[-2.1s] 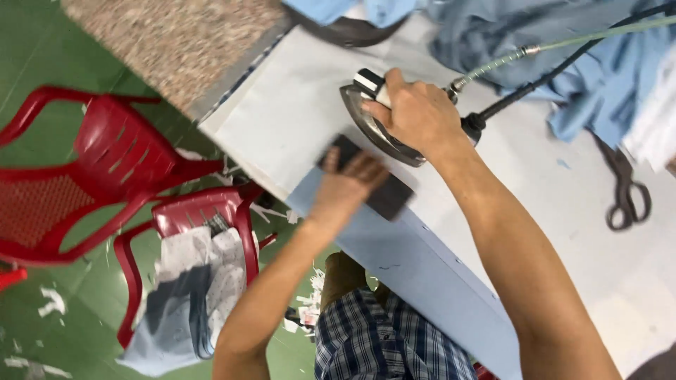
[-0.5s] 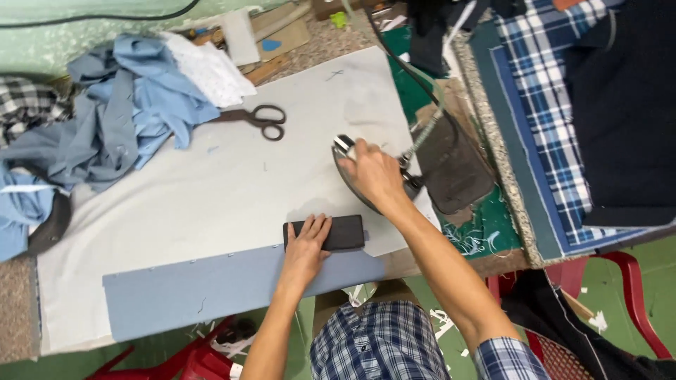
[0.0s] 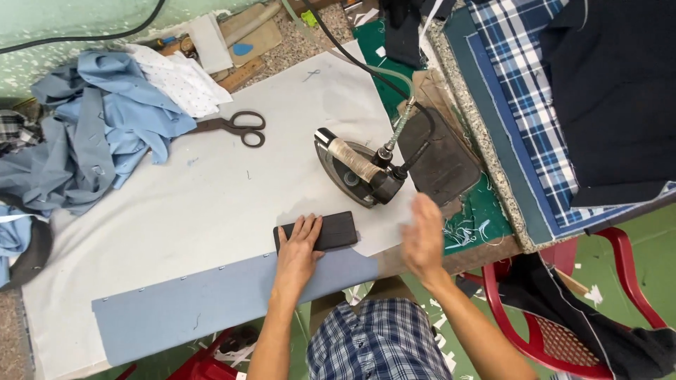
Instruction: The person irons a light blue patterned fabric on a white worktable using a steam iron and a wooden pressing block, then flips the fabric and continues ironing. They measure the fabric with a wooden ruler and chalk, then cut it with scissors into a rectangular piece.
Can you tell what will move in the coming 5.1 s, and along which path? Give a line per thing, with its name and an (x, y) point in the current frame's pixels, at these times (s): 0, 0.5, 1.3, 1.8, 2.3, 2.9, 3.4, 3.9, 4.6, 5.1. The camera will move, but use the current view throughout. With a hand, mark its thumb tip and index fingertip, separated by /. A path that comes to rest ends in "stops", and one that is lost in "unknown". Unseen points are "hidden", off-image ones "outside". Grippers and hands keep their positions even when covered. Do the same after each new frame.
steam iron: (357, 171) (357, 171) (353, 171) (338, 135) (313, 117) (308, 123) (308, 123) (318, 115) (287, 227) (261, 260)
dark wooden pressing block: (316, 233) (309, 236) (222, 181) (233, 127) (226, 130) stops
light blue patterned fabric panel: (235, 298) (235, 298) (235, 298) (235, 298) (235, 298) (251, 288) stops
large dark tailor's scissors: (224, 126) (224, 126) (224, 126) (213, 109) stops
left hand: (320, 254)/(321, 217) (310, 255)/(308, 221) (229, 200)/(220, 170) (238, 143)/(224, 113) (279, 259)/(266, 229) (107, 320)/(86, 308) (132, 315)/(112, 299) (217, 308)/(188, 299) (218, 302)/(195, 288) (222, 292)/(198, 275)
right hand: (402, 224)/(407, 203) (441, 269)/(467, 256) (337, 164)/(349, 150) (326, 117)/(327, 116) (287, 118)/(277, 99) (291, 279)/(298, 262) (302, 262)/(308, 244) (303, 105)/(304, 87) (270, 233)/(271, 208) (249, 286)/(246, 257)

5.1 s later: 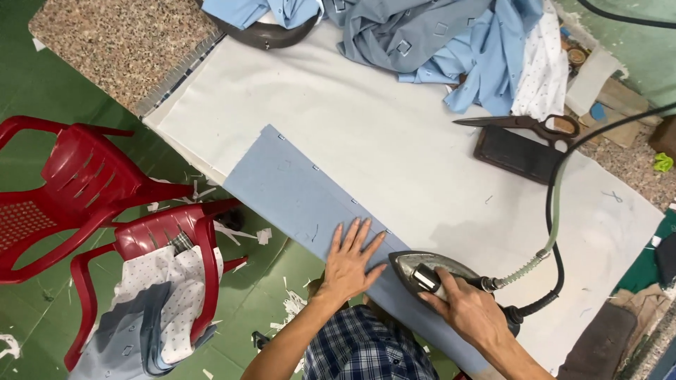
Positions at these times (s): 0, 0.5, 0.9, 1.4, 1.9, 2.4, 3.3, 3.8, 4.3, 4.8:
steam iron: (449, 288) (417, 253) (415, 252) (387, 226) (377, 215) (355, 194) (344, 177) (331, 161) (424, 254) (597, 304)
left hand: (388, 265)/(383, 230) (310, 198)/(294, 170) (342, 226)/(338, 191) (321, 209)/(317, 175) (279, 169)/(264, 140) (291, 178)/(284, 145) (286, 171)/(275, 140) (283, 168)/(268, 133) (282, 172)/(271, 140) (447, 221)/(456, 187)
right hand: (425, 298)/(437, 268) (391, 260)/(406, 231) (389, 258)/(405, 233) (356, 226)/(376, 205) (346, 215)/(364, 192) (319, 190)/(338, 174) (302, 165)/(326, 156) (291, 152)/(314, 147) (403, 250)/(419, 240) (636, 288)/(639, 299)

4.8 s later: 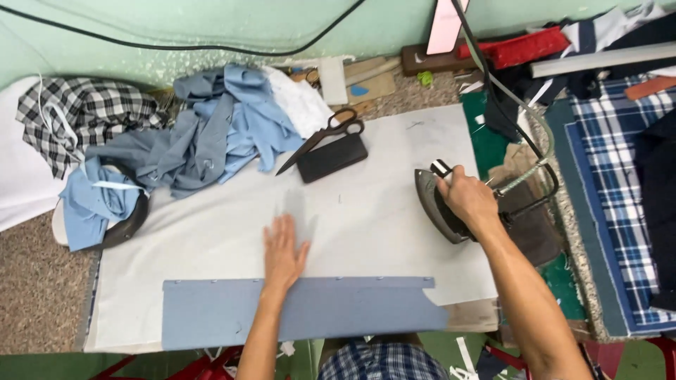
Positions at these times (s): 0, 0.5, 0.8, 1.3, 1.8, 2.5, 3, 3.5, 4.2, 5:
steam iron: (454, 204) (445, 183) stops
light blue patterned fabric panel: (304, 310) (304, 310) (304, 310) (312, 305) (291, 331) (271, 200) (304, 245) (293, 258) stops
left hand: (308, 242)/(291, 218) (358, 190)/(338, 170) (306, 244)/(301, 230) (199, 299)/(193, 288) (134, 330)/(140, 324) (121, 273)/(114, 264) (191, 322)/(180, 308) (210, 315)/(182, 302) (292, 296)/(279, 269) (417, 304)/(412, 274)
right hand: (435, 182)/(454, 183) (432, 158)/(446, 163) (413, 192)/(418, 187) (386, 287)/(389, 271) (417, 324)/(410, 326) (409, 246)/(401, 237) (395, 298)/(399, 286) (376, 306)/(387, 287) (460, 276)/(477, 264) (429, 172)/(438, 155)

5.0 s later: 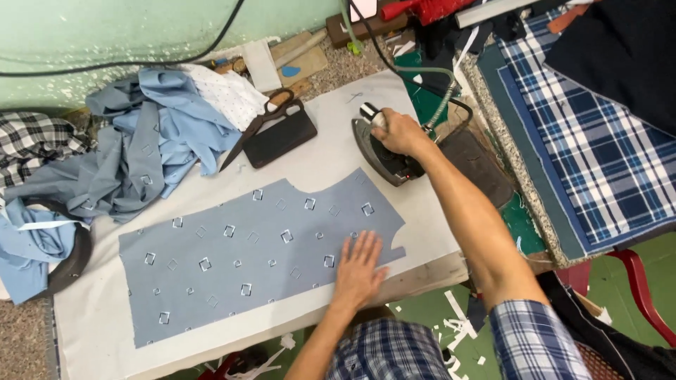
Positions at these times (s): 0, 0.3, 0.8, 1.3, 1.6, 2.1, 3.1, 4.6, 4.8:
steam iron: (391, 148) (374, 222) (189, 294) (149, 256) (217, 257) (333, 219) (366, 189) (99, 253) (102, 253)
dark wooden pressing block: (280, 138) (280, 138) (280, 138) (280, 138) (280, 138) (280, 138) (276, 161) (104, 314) (107, 313)
left hand: (388, 268)/(379, 241) (316, 268)/(304, 244) (151, 294)/(133, 283) (146, 298)/(122, 287) (205, 265)/(183, 245) (241, 246)/(220, 224) (287, 179)/(276, 155) (134, 305)/(110, 306) (138, 305)/(112, 305)
right hand: (373, 136)/(380, 118) (354, 213)/(372, 204) (159, 308)/(181, 290) (115, 249)/(141, 238) (189, 246)/(213, 241) (311, 203)/(332, 202) (342, 176)/(360, 172) (71, 263)/(89, 243) (73, 260)/(91, 242)

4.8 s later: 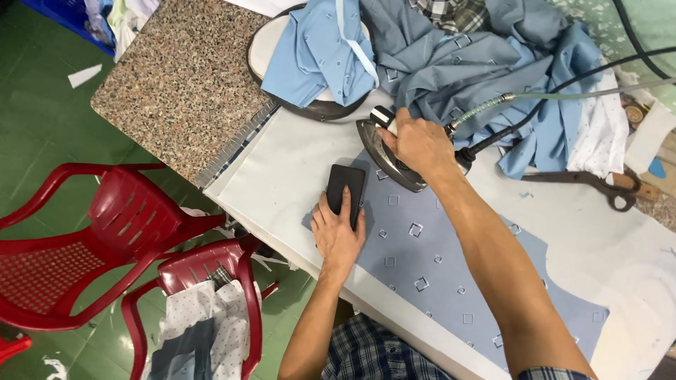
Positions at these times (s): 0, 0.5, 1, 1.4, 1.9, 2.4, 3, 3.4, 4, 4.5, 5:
steam iron: (401, 151) (501, 262) outside outside (511, 316) (519, 325) (661, 371) outside outside stops
dark wooden pressing block: (344, 195) (359, 206) (523, 311) (624, 293) (616, 290) (616, 290) (594, 273) (607, 323) (595, 318) stops
large dark tailor's scissors: (588, 179) (588, 179) (588, 179) (588, 179) (588, 179) (588, 179) (588, 179) (588, 179) (588, 179) (574, 177) (568, 251)
left hand: (360, 210)/(346, 188) (367, 219)/(360, 196) (495, 313)/(527, 306) (568, 306)/(591, 287) (390, 272)/(367, 239) (436, 261)/(427, 231) (574, 290)/(597, 262) (591, 341)/(621, 323) (487, 323)/(491, 306) (431, 290)/(419, 269) (299, 242)/(292, 234)
right hand: (383, 134)/(405, 133) (509, 241)/(518, 252) outside outside (501, 311)/(513, 312) (513, 320)/(524, 320) outside outside (594, 283)/(609, 263) (605, 195)/(609, 174) (546, 285)/(572, 264)

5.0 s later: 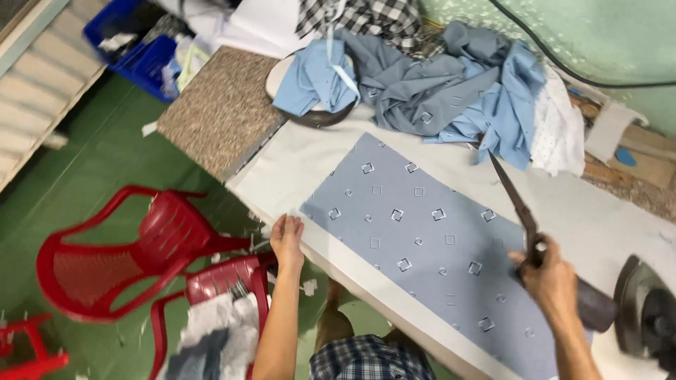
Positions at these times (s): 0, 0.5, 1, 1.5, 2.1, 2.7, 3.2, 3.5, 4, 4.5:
light blue patterned fabric panel: (433, 245) (449, 257) (472, 275) stops
large dark tailor's scissors: (524, 220) (440, 295) (466, 333) (483, 266) (485, 254) stops
wooden ruler: (600, 175) (600, 175) (600, 175) (600, 175) (600, 175) (575, 181) (521, 212) (452, 195) (389, 185) (390, 238)
blue tailor's chalk: (625, 157) (625, 157) (625, 157) (625, 157) (625, 157) (625, 157) (625, 157) (620, 158) (593, 180) (452, 268)
left hand: (290, 218)/(287, 216) (336, 208)/(332, 212) (411, 276)/(415, 270) (409, 286)/(408, 256) (440, 255)/(443, 237) (516, 232)/(524, 220) (514, 218)/(527, 195) (449, 209)/(439, 195) (396, 209)/(400, 214) (391, 242)/(390, 240)
right hand: (513, 257)/(538, 238) (423, 319)/(423, 310) (448, 361)/(444, 352) (451, 291)/(475, 287) (570, 213)/(564, 217) (587, 179)/(594, 178) (646, 203)/(648, 222) (638, 161)/(641, 159) (592, 182)/(601, 185) (449, 270)/(453, 274)

